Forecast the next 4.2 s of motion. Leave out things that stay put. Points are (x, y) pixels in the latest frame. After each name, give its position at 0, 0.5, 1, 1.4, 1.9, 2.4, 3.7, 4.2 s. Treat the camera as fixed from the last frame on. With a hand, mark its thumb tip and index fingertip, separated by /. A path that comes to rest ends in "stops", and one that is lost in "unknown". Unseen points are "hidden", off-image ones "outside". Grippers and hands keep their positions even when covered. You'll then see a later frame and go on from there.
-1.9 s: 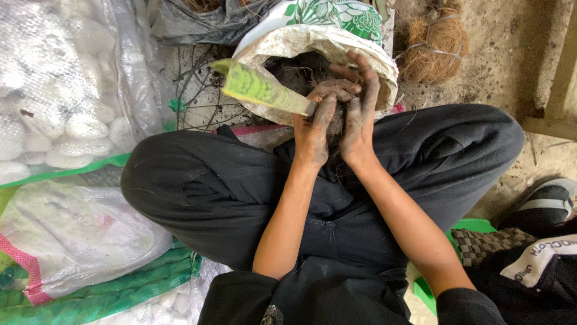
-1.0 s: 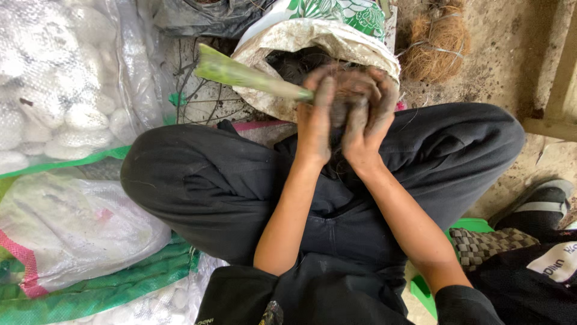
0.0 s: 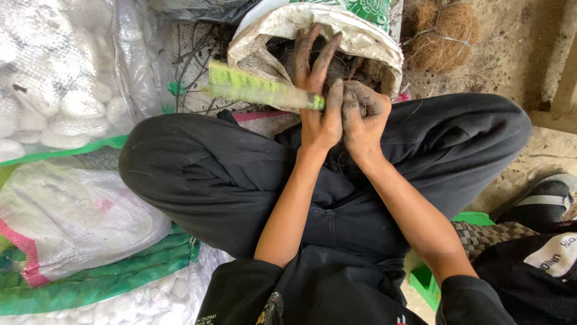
snake plant cutting with soil root ball: (308, 100) (300, 99) (303, 105) (301, 100) (310, 126) (286, 100) (283, 75) (306, 76)
left hand: (340, 78)/(335, 39) (324, 78)/(337, 79) (328, 85)/(328, 42) (334, 79)/(352, 83) (334, 97)/(334, 49) (312, 83)/(331, 58) (306, 68)/(310, 58) (339, 82)/(321, 73)
right hand: (346, 94)/(340, 91) (341, 129)/(335, 79) (342, 98)/(338, 94) (354, 87)/(392, 55) (382, 90)/(353, 62) (334, 103)/(320, 90) (358, 64)/(374, 41) (368, 64)/(369, 47)

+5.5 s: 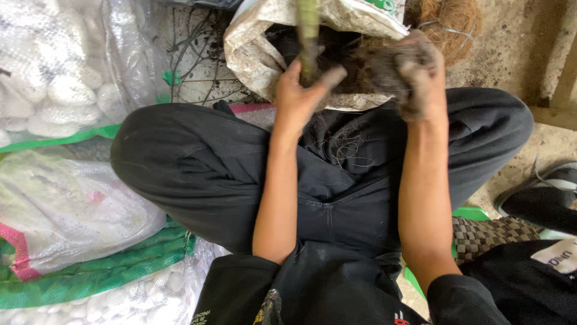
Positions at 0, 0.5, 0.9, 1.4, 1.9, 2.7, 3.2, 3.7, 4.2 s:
snake plant cutting with soil root ball: (308, 65) (314, 58) (316, 52) (292, 61) (299, 68) (338, 76) (347, 80) (348, 85) (316, 89)
clump of dark fibrous soil: (389, 70) (348, 77) (350, 65) (341, 86) (338, 75) hidden hidden hidden hidden
left hand: (339, 68)/(314, 55) (334, 72)/(331, 41) (332, 70)/(325, 39) (324, 74)/(313, 51) (335, 77)/(321, 52) (354, 78)/(352, 64) (352, 90)/(350, 64) (355, 96)/(345, 34) (355, 77)/(354, 77)
right hand: (399, 61)/(400, 50) (357, 75)/(339, 65) (345, 81)/(365, 31) (323, 106)/(340, 64) (347, 77)/(345, 55) (389, 60)/(377, 42) (380, 58)/(370, 45) (361, 66)/(340, 74) (414, 68)/(386, 36)

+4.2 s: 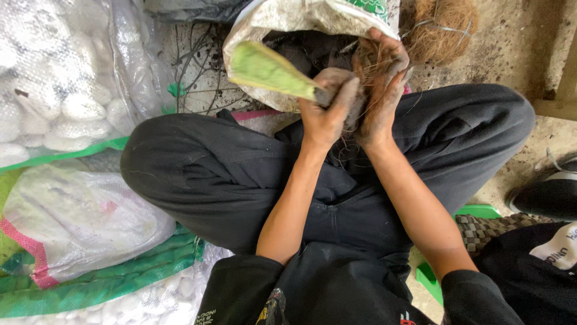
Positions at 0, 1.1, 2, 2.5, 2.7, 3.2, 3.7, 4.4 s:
snake plant cutting with soil root ball: (316, 93) (308, 104) (325, 114) (295, 100) (294, 110) (328, 125) (294, 112) (290, 99)
left hand: (354, 80)/(353, 80) (328, 74)/(338, 52) (356, 80)/(356, 66) (326, 82)/(340, 74) (331, 87)/(344, 84) (357, 89)/(345, 47) (321, 80)/(325, 76) (309, 82)/(339, 72)
right hand: (411, 68)/(383, 38) (370, 68)/(356, 71) (371, 72)/(349, 69) (358, 111)/(334, 85) (382, 88)/(388, 44) (376, 77)/(358, 81) (383, 87)/(369, 43) (353, 89)/(345, 75)

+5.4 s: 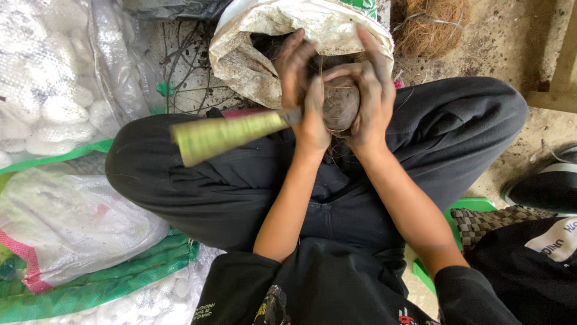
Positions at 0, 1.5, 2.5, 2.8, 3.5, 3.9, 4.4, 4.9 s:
snake plant cutting with soil root ball: (288, 117) (288, 104) (280, 98) (301, 117) (283, 103) (299, 119) (287, 113) (270, 103)
left hand: (306, 76)/(325, 60) (325, 81)/(330, 77) (303, 79)/(314, 69) (340, 83)/(345, 85) (300, 76)/(323, 67) (327, 83)/(341, 85) (302, 76)/(305, 53) (293, 73)/(311, 75)
right hand: (366, 73)/(361, 32) (358, 85)/(365, 43) (344, 104)/(319, 64) (375, 75)/(339, 36) (334, 105)/(316, 71) (377, 89)/(344, 38) (336, 83)/(328, 80) (325, 89)/(331, 37)

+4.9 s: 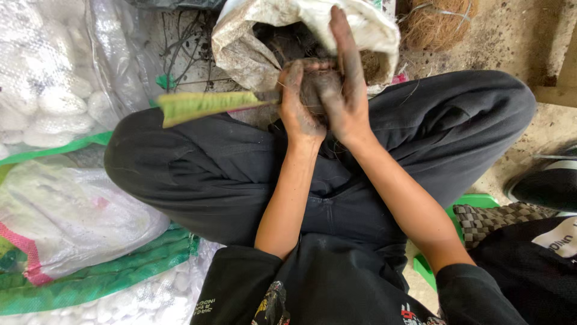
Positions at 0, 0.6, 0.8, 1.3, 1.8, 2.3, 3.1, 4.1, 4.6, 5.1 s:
snake plant cutting with soil root ball: (272, 97) (276, 95) (274, 97) (302, 110) (288, 91) (294, 117) (285, 108) (270, 89) (284, 92) (301, 111)
left hand: (296, 66)/(313, 68) (287, 66)/(323, 49) (288, 71)/(313, 64) (331, 73)/(328, 51) (316, 71)/(332, 59) (322, 85)/(309, 49) (318, 76)/(328, 76) (282, 64)/(304, 55) (316, 70)/(326, 53) (346, 82)/(342, 59)
right hand: (329, 82)/(335, 29) (335, 83)/(321, 77) (329, 108)/(308, 69) (355, 72)/(339, 74) (343, 121)/(324, 78) (377, 78)/(327, 61) (349, 80)/(347, 35) (306, 122)/(307, 96) (328, 83)/(320, 67) (363, 81)/(352, 42)

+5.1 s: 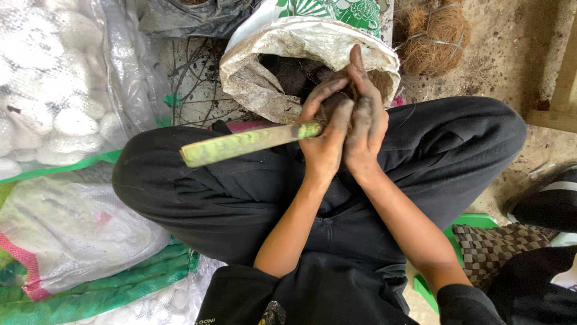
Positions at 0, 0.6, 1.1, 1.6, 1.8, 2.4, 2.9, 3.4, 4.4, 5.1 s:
snake plant cutting with soil root ball: (302, 131) (285, 126) (288, 116) (284, 126) (291, 145) (283, 124) (257, 117) (257, 108) (280, 101) (283, 103)
left hand: (345, 104)/(342, 83) (298, 106)/(332, 89) (311, 88)/(327, 71) (314, 97)/(330, 103) (312, 111)/(315, 80) (304, 91)/(329, 92) (290, 89)/(291, 79) (282, 98)/(264, 60) (305, 86)/(308, 82) (310, 98)/(300, 80)
right hand: (362, 105)/(351, 68) (369, 100)/(361, 63) (338, 111)/(329, 106) (341, 98)/(328, 67) (357, 106)/(328, 88) (361, 104)/(345, 64) (335, 83)/(319, 81) (333, 91)/(336, 68) (324, 122)/(328, 75) (363, 68)/(358, 79)

